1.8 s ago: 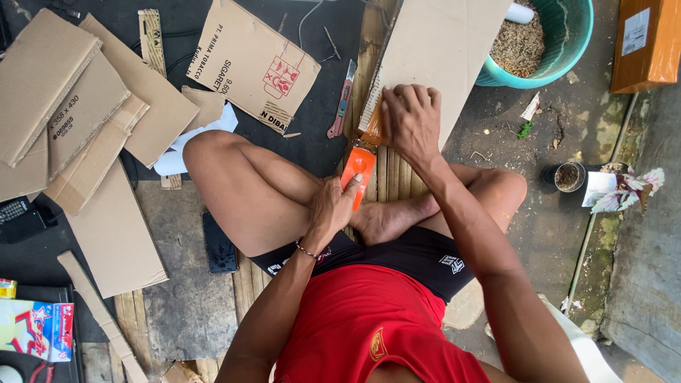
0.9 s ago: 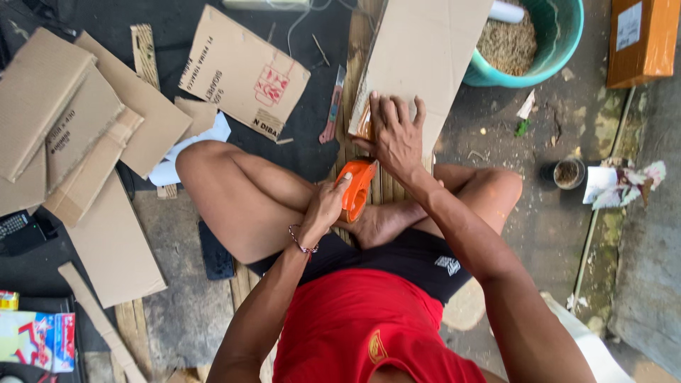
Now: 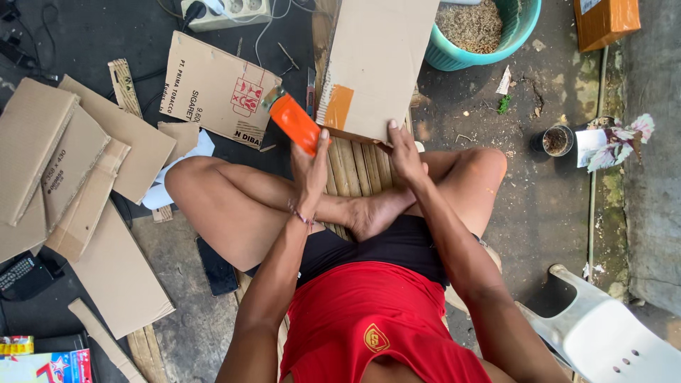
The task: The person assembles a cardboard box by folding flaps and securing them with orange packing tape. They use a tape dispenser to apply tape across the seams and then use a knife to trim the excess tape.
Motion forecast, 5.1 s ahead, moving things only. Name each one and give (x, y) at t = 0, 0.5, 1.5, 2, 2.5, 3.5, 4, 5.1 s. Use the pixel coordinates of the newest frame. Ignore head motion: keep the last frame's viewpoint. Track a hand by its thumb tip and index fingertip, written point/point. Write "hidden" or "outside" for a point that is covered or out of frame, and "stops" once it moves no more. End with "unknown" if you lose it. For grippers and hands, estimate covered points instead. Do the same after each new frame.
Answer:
long cardboard box: (378, 53) (369, 39) stops
orange tape dispenser: (294, 123) (297, 148) (354, 212) (350, 213) (358, 208) (347, 177) (345, 177) (343, 185)
left hand: (322, 132)/(311, 127) (303, 165)/(308, 162) (347, 234)/(348, 218) (344, 236)/(336, 226) (349, 230)/(342, 219) (342, 188)/(341, 186) (340, 189)/(340, 186) (339, 193)/(333, 202)
right hand: (396, 123)/(393, 112) (401, 131)/(409, 116) (403, 150)/(366, 178) (391, 190)/(375, 186) (382, 166)/(377, 163) (363, 131)/(358, 97) (370, 144)/(357, 105) (352, 137)/(366, 85)

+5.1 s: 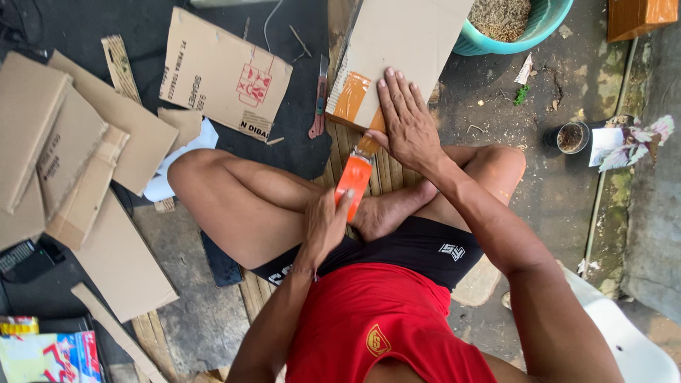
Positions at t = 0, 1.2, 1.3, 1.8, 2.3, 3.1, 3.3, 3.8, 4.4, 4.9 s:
long cardboard box: (404, 47) (404, 47) (426, 29) (387, 65) (402, 70) (391, 52) (388, 48) (387, 55) stops
orange tape dispenser: (354, 183) (215, 112) stops
left hand: (349, 191)/(342, 199) (303, 59)/(272, 41) (339, 52)/(324, 29) (410, 152)/(381, 121) outside (289, 7)/(279, 23) (290, 8)/(277, 21) (286, 22)/(272, 30) (281, 33)/(270, 39) (279, 38)/(273, 41)
right hand: (367, 134)/(385, 79) (415, 107)/(440, 81) (431, 96)/(423, 81) (442, 92)/(441, 83) (468, 106)/(471, 94) (312, 126)/(317, 78) (292, 94)/(308, 41) (300, 112)/(314, 60) (316, 140)/(323, 104) (427, 119)/(465, 90)

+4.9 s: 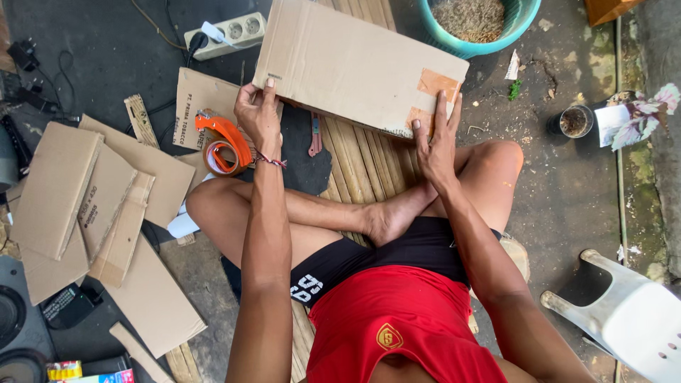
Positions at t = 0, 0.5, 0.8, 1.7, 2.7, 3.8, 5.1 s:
long cardboard box: (360, 68) (357, 66) (355, 67) (343, 55) (338, 56) stops
orange tape dispenser: (225, 146) (225, 146) (225, 146) (225, 146) (324, 204) (353, 184) (332, 164)
left hand: (270, 73)/(266, 77) (294, 90)/(269, 71) (363, 126)/(381, 108) (293, 116)/(262, 102) (320, 227)/(315, 209) (347, 210)/(336, 195) (327, 177)/(330, 181)
right hand: (415, 122)/(445, 89) (406, 131)/(439, 92) (397, 140)/(437, 93) (388, 132)/(382, 103) (378, 155)/(368, 143) (373, 134)/(369, 135) (355, 119)/(349, 72)

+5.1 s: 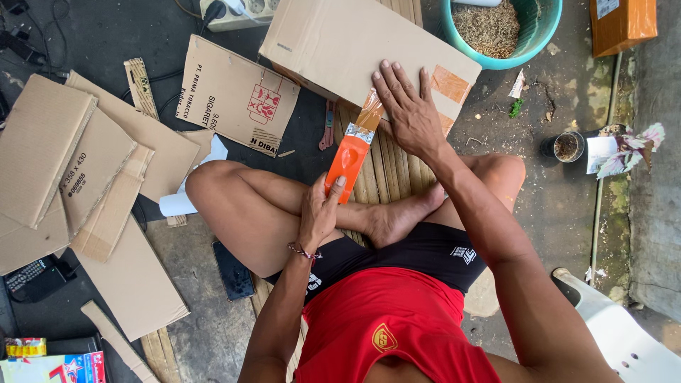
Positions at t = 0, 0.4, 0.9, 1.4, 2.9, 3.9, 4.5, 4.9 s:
orange tape dispenser: (347, 164) (347, 159) (351, 149) (357, 146) (379, 202) (386, 174) (381, 170) (379, 162)
left hand: (342, 177)/(341, 181) (341, 168)/(330, 169) (343, 158)/(338, 164) (353, 150)/(345, 163) (368, 221)/(360, 204) (380, 189)/(375, 186) (371, 185)/(367, 184) (373, 170)/(363, 177)
right hand: (373, 121)/(375, 74) (377, 123)/(368, 77) (357, 114)/(374, 65) (358, 116)/(374, 64) (424, 165)/(403, 158) (422, 104)/(428, 98) (409, 123)/(403, 91) (390, 132)/(402, 89)

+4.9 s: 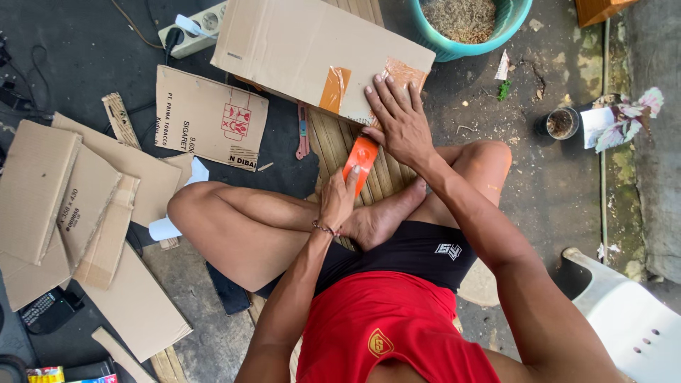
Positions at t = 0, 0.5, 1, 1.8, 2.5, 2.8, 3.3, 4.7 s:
orange tape dispenser: (361, 162) (327, 171) (307, 165) (312, 166) (290, 125) (287, 124) (285, 161) (270, 139)
left hand: (355, 170)/(348, 178) (318, 177)/(334, 179) (308, 186)/(300, 173) (310, 190)/(305, 179) (290, 137)/(293, 140) (286, 139)/(292, 140) (285, 162)/(283, 172) (268, 158)/(262, 138)
right hand: (364, 131)/(369, 87) (373, 129)/(362, 85) (350, 110)/(349, 86) (325, 121)/(317, 102) (305, 45)/outside (310, 96)/(287, 59) (306, 100)/(283, 61) (292, 74)/(285, 78)

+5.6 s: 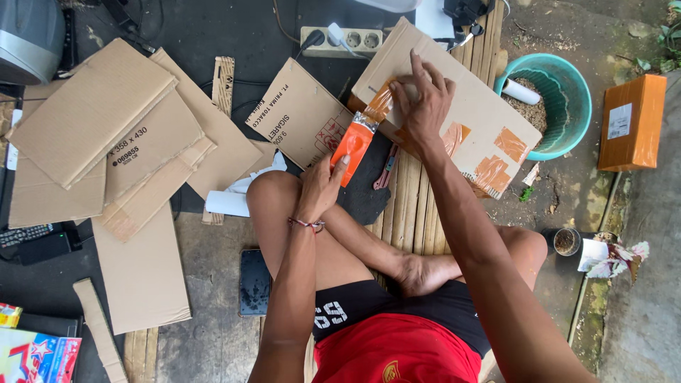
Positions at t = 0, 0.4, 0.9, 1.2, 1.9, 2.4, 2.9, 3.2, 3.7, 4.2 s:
orange tape dispenser: (352, 149) (352, 147) (348, 149) (348, 149) (352, 146) (355, 144) (341, 157) (335, 153) (285, 180) (250, 265)
cardboard piece with red stamp and SIGARET print: (302, 117) (302, 117) (302, 117) (302, 117) (302, 117) (302, 117) (302, 117) (302, 117) (243, 137) (222, 97)
left hand: (345, 158)/(337, 166) (344, 153)/(339, 157) (341, 102)/(332, 85) (356, 86)/(360, 82) (350, 147)/(336, 155) (358, 137)/(339, 160) (342, 156)/(332, 161) (328, 156)/(329, 155) (276, 187)/(275, 180) (246, 299)/(244, 247)
right hand: (393, 84)/(418, 47) (371, 111)/(372, 77) (367, 110)/(379, 71) (369, 110)/(381, 70) (369, 110)/(378, 72) (360, 116)/(374, 72) (372, 131)/(377, 70) (363, 148)/(373, 89) (292, 192)/(266, 144) (256, 118)/(248, 116)

